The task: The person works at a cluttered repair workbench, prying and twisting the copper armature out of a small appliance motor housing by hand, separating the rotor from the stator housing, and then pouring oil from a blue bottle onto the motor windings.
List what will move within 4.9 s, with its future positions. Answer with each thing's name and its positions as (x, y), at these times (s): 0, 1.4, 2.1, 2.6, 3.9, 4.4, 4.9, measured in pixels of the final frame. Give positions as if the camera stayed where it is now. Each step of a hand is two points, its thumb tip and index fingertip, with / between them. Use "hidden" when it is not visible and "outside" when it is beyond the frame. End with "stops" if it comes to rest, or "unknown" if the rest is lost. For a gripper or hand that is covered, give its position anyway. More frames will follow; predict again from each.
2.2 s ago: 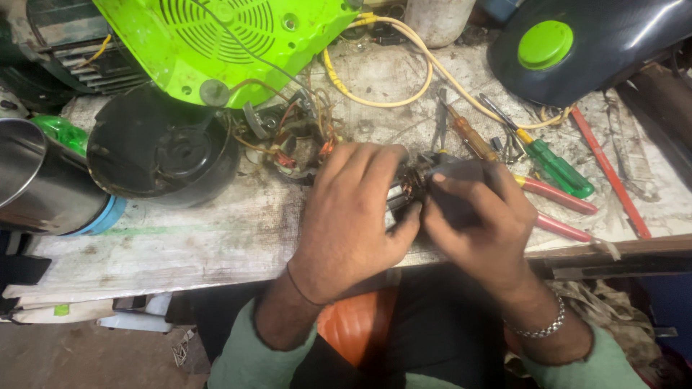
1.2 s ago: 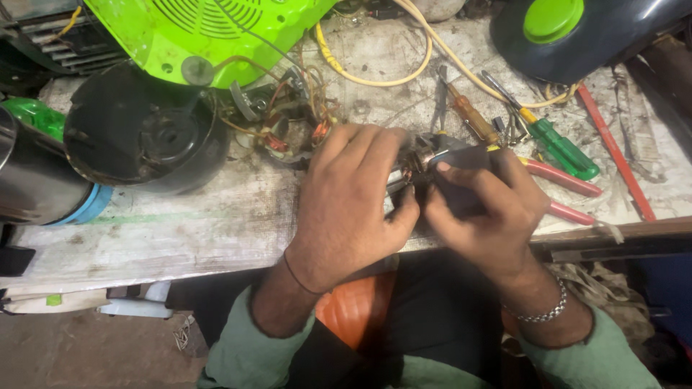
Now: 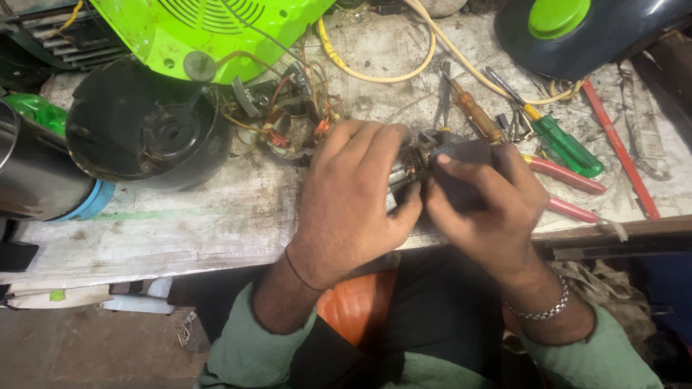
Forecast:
left hand: (417, 190)/(406, 134) (413, 190)/(405, 136) (413, 188)/(401, 129) (416, 193)/(397, 131) (412, 190)/(398, 130) (414, 191)/(408, 143) (418, 192)/(414, 148)

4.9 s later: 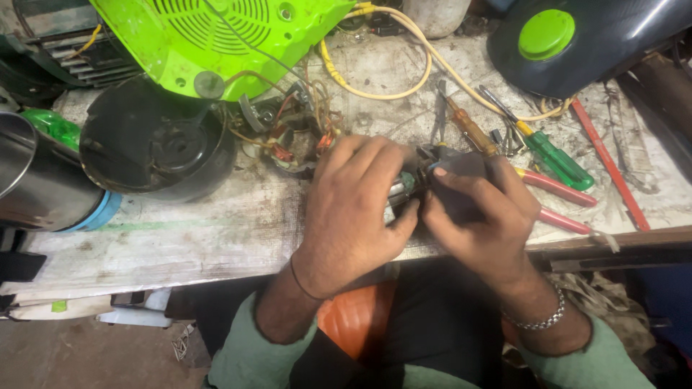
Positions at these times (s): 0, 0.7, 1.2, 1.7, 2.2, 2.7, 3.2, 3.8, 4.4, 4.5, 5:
left hand: (416, 203)/(412, 162) (415, 202)/(410, 155) (419, 202)/(409, 153) (413, 202)/(407, 153) (415, 204)/(408, 161) (414, 200)/(404, 150) (415, 204)/(410, 157) (418, 197)/(405, 144) (415, 203)/(409, 160) (414, 203)/(408, 159) (416, 199)/(410, 148)

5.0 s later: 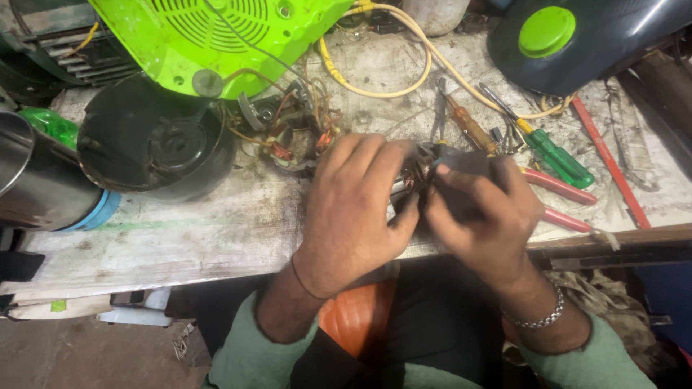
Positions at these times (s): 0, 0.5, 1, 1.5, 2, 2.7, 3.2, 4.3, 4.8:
left hand: (415, 198)/(410, 146) (416, 201)/(410, 161) (415, 200)/(408, 160) (415, 201)/(406, 164) (413, 196)/(403, 143) (416, 199)/(407, 156) (414, 196)/(405, 141) (412, 196)/(402, 140) (415, 198)/(409, 152)

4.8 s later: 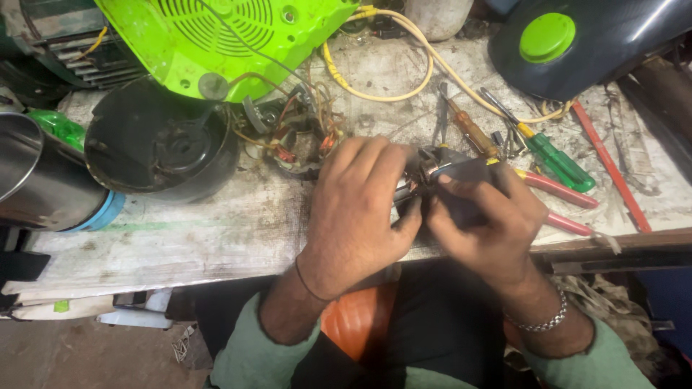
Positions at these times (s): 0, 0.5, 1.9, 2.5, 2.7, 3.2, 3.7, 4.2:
left hand: (417, 201)/(411, 156) (419, 202)/(411, 155) (415, 195)/(408, 145) (415, 199)/(409, 149) (415, 201)/(404, 142) (417, 199)/(408, 147) (417, 202)/(411, 155) (417, 203)/(410, 156)

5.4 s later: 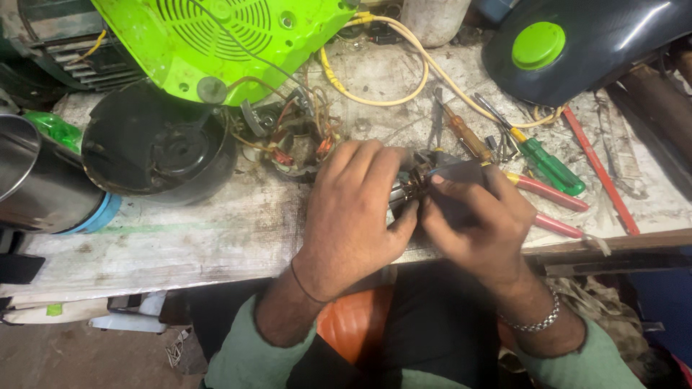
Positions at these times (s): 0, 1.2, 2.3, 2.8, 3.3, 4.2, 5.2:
dark sandpaper piece: (457, 188) (459, 188) (459, 186) (455, 191) (463, 187) (475, 128) (464, 135)
left hand: (414, 206)/(406, 161) (417, 205)/(408, 170) (413, 204)/(402, 156) (413, 206)/(405, 156) (414, 205)/(406, 155) (398, 217)/(389, 147) (404, 256)/(394, 149)
right hand: (431, 199)/(443, 178) (433, 201)/(444, 178) (431, 198)/(445, 173) (430, 199)/(441, 177) (437, 199)/(450, 177) (424, 208)/(431, 152) (417, 211)/(428, 184)

